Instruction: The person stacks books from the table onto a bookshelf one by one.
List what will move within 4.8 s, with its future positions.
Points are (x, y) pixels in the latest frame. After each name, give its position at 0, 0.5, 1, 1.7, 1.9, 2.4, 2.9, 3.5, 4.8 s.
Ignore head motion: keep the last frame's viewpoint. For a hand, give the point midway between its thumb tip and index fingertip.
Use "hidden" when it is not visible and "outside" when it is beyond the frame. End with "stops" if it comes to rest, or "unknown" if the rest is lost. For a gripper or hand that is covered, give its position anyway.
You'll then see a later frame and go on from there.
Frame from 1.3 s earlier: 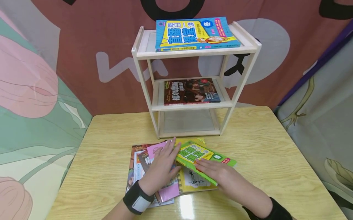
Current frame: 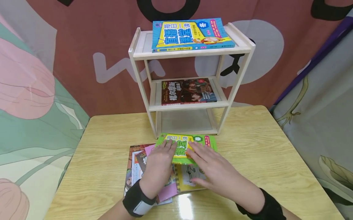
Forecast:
green workbook: (187, 149) (185, 148) (187, 146) (191, 134) (193, 129) (194, 111) (192, 101) (191, 105) (188, 91)
left hand: (173, 151) (173, 150) (177, 146) (179, 136) (180, 133) (183, 115) (183, 103) (184, 111) (182, 98)
right hand: (190, 166) (196, 151) (200, 151) (203, 135) (204, 131) (204, 113) (204, 102) (196, 114) (194, 97)

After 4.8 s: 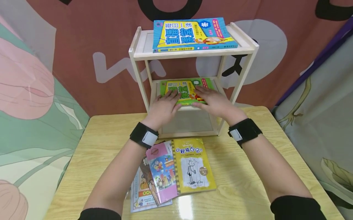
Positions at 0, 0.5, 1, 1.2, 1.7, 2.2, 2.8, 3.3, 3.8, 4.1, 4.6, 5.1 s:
yellow Wimpy Kid book: (193, 165) (193, 165) (193, 165) (193, 165) (193, 165) (193, 165) (193, 165) (193, 165) (193, 164) (195, 165) (198, 160) (196, 171)
right hand: (195, 98) (194, 96) (194, 96) (195, 96) (197, 98) (197, 110) (194, 148) (190, 178) (190, 180) (195, 179) (204, 167) (198, 176)

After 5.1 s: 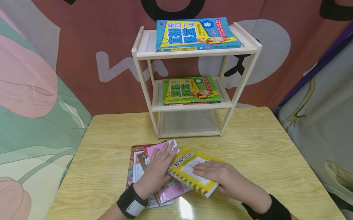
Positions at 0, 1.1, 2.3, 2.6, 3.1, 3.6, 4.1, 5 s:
yellow Wimpy Kid book: (197, 170) (190, 156) (191, 146) (192, 146) (197, 139) (196, 113) (193, 99) (191, 99)
left hand: (178, 162) (177, 156) (183, 148) (184, 147) (186, 143) (185, 120) (185, 103) (186, 110)
right hand: (200, 176) (210, 165) (207, 153) (209, 149) (213, 143) (213, 116) (208, 100) (200, 109)

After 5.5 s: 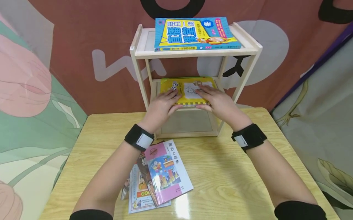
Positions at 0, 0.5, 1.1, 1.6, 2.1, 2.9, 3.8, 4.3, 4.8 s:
pink and white book: (168, 171) (168, 171) (168, 171) (168, 171) (168, 171) (168, 171) (167, 170) (171, 169) (177, 164)
left hand: (184, 101) (183, 96) (183, 95) (180, 95) (178, 105) (162, 156) (160, 161) (160, 157) (165, 160)
right hand: (197, 99) (196, 95) (196, 95) (196, 95) (196, 104) (178, 155) (169, 185) (174, 183) (179, 170)

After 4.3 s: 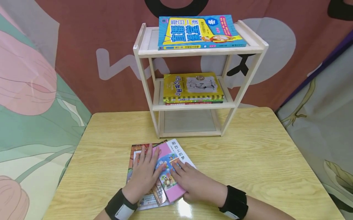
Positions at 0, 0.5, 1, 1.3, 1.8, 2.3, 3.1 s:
pink and white book: (174, 169) (180, 164) (183, 168) (182, 165) (181, 157) (186, 153) (190, 150)
left hand: (163, 157) (168, 160) (170, 165) (168, 163) (168, 157) (176, 155) (181, 150)
right hand: (177, 183) (182, 170) (185, 174) (187, 170) (199, 166) (194, 160) (207, 150)

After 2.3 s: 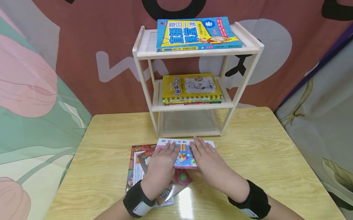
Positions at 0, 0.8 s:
right hand: (193, 159) (206, 149)

